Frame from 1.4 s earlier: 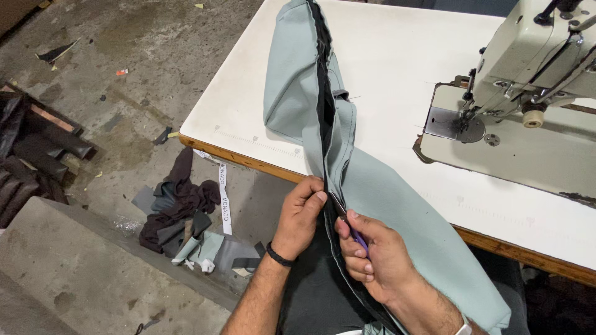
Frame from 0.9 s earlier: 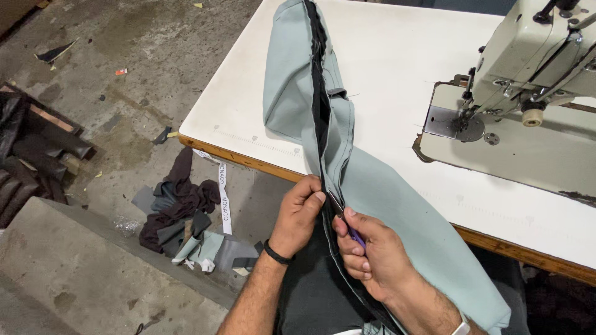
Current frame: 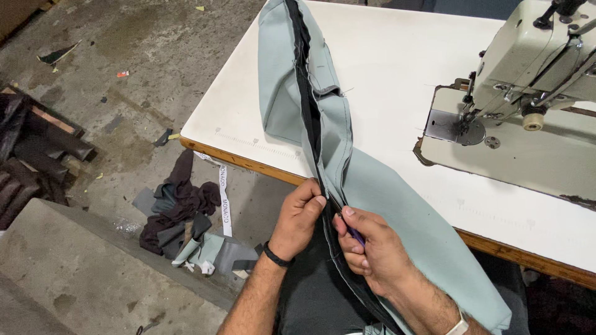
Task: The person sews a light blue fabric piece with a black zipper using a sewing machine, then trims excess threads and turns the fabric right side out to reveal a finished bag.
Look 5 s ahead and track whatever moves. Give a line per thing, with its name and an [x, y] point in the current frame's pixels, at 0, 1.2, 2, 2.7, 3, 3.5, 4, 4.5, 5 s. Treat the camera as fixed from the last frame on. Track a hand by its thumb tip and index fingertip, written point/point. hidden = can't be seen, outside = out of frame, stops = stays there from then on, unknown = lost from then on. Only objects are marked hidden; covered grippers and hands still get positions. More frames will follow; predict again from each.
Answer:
light blue and grey zippered bag: [345, 177] [343, 176] [342, 176] [344, 174] [338, 174] stops
purple thread snips: [348, 226] [351, 229] [337, 220] [337, 218] [338, 222] [339, 222] hidden hidden hidden
left hand: [322, 198]/[320, 205] [321, 206]/[320, 210] [306, 181]/[308, 186] [308, 183]/[313, 187] [310, 183]/[313, 190] [312, 187]/[311, 196] [315, 190]/[312, 200] [316, 191]/[310, 200] [318, 194]/[311, 201]
right hand: [348, 207]/[342, 229] [345, 205]/[346, 230] [345, 204]/[333, 227] [341, 202]/[331, 224] [337, 200]/[332, 223] [336, 198]/[334, 222] stops

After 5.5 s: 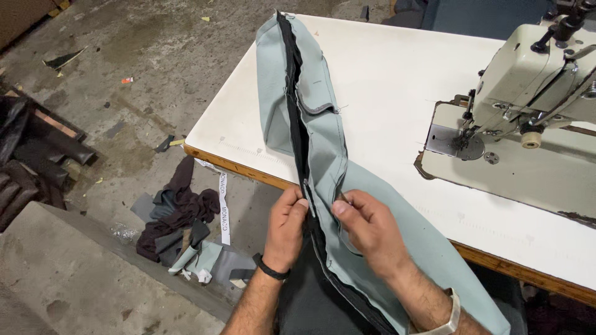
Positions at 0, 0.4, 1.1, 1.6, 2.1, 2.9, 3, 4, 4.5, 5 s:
light blue and grey zippered bag: [333, 177] [317, 169] [327, 177] [329, 184] [336, 182] [335, 178] [337, 176] [331, 179] [341, 174] [354, 189]
purple thread snips: [345, 198] [334, 171] [396, 147] [381, 149] [408, 154] [392, 192] [385, 208] [443, 178] [474, 162] [480, 168]
left hand: [307, 201]/[309, 210] [305, 192]/[310, 200] [263, 166]/[267, 186] [305, 188]/[300, 203] [287, 178]/[289, 186] [338, 246]/[345, 231] [343, 236]/[349, 228] [275, 232]/[286, 225] [339, 237]/[322, 206] [383, 322]/[374, 291]
right hand: [333, 204]/[335, 213] [319, 177]/[322, 184] [373, 156]/[375, 170] [364, 159]/[365, 168] [381, 163]/[387, 172] [361, 198]/[396, 164] [369, 215]/[399, 174] [428, 188]/[424, 196] [454, 175]/[447, 186] [477, 178]/[480, 171]

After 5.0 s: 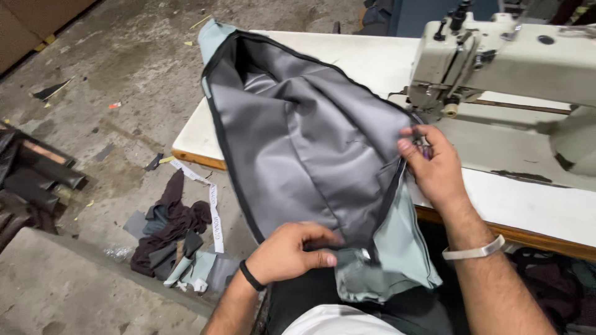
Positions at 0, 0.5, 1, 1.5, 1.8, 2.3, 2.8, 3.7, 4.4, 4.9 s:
light blue and grey zippered bag: [312, 163] [313, 161] [175, 132] [148, 221] [212, 231] [225, 213] [256, 201] [283, 192] [290, 199] [286, 194]
purple thread snips: [422, 142] [506, 171] [470, 153] stops
left hand: [338, 261]/[335, 244] [391, 266]/[385, 254] [119, 188]/[112, 177] [103, 231]/[103, 212] [182, 217]/[192, 205] [258, 240]/[256, 218] [267, 265]/[263, 253] [240, 152]/[251, 171] [239, 182]/[247, 201] [255, 207]/[234, 225]
right hand: [411, 145]/[414, 140] [502, 179]/[516, 166] [272, 238]/[269, 184] [209, 217]/[213, 192] [232, 187]/[245, 180] [265, 197]/[255, 195] [264, 149]/[254, 142] [282, 162]/[268, 152] [276, 161]/[264, 149] [271, 172]/[265, 159]

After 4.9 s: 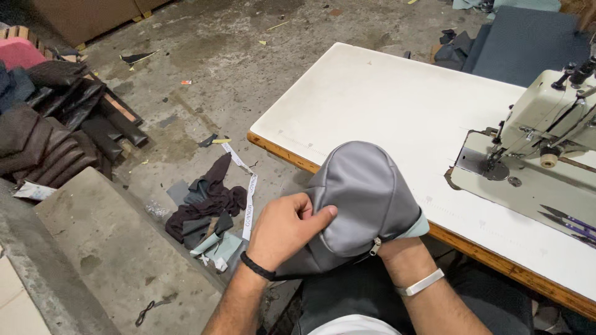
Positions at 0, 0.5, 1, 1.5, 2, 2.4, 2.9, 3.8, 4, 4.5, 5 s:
light blue and grey zippered bag: [359, 209] [346, 159] [347, 174] [330, 146] [274, 164] [244, 230] [300, 231] [317, 203] [334, 188] [344, 177] [346, 188]
left hand: [329, 214]/[302, 225] [350, 173]/[356, 157] [292, 231]/[292, 228] [304, 139]/[317, 126] [256, 211]/[252, 168] [235, 216]/[251, 185] [286, 200]/[278, 198] [306, 227]/[292, 208] [331, 259]/[332, 239] [327, 247]/[332, 229] [334, 266]/[338, 237]
right hand: [347, 184]/[340, 170] [348, 214]/[316, 198] [488, 53]/[457, 45] [358, 182]/[370, 162] [278, 204]/[276, 200] [282, 197]/[268, 204] [316, 177]/[318, 171] [333, 169]/[320, 175] [339, 155]/[325, 158] [363, 147]/[345, 148] [364, 154]/[345, 156]

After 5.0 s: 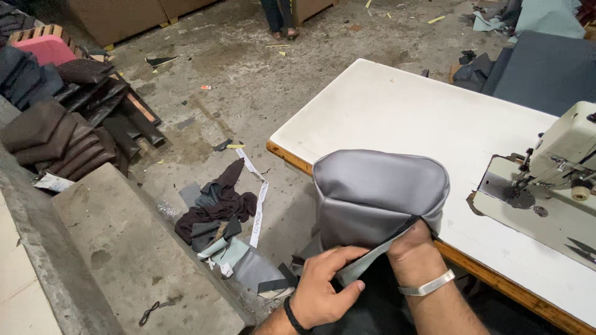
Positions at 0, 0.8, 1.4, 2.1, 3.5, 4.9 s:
light blue and grey zippered bag: [372, 205] [371, 221] [370, 224] [409, 254] [430, 263] [382, 191]
left hand: [357, 283]/[363, 254] [339, 198]/[339, 186] [330, 192]/[322, 220] [384, 210]/[385, 227] [447, 223]/[442, 243] [396, 175]/[387, 174]
right hand: [392, 172]/[372, 172] [381, 193]/[360, 193] [384, 181]/[361, 181] [569, 275]/[538, 263] outside [379, 206]/[394, 185]

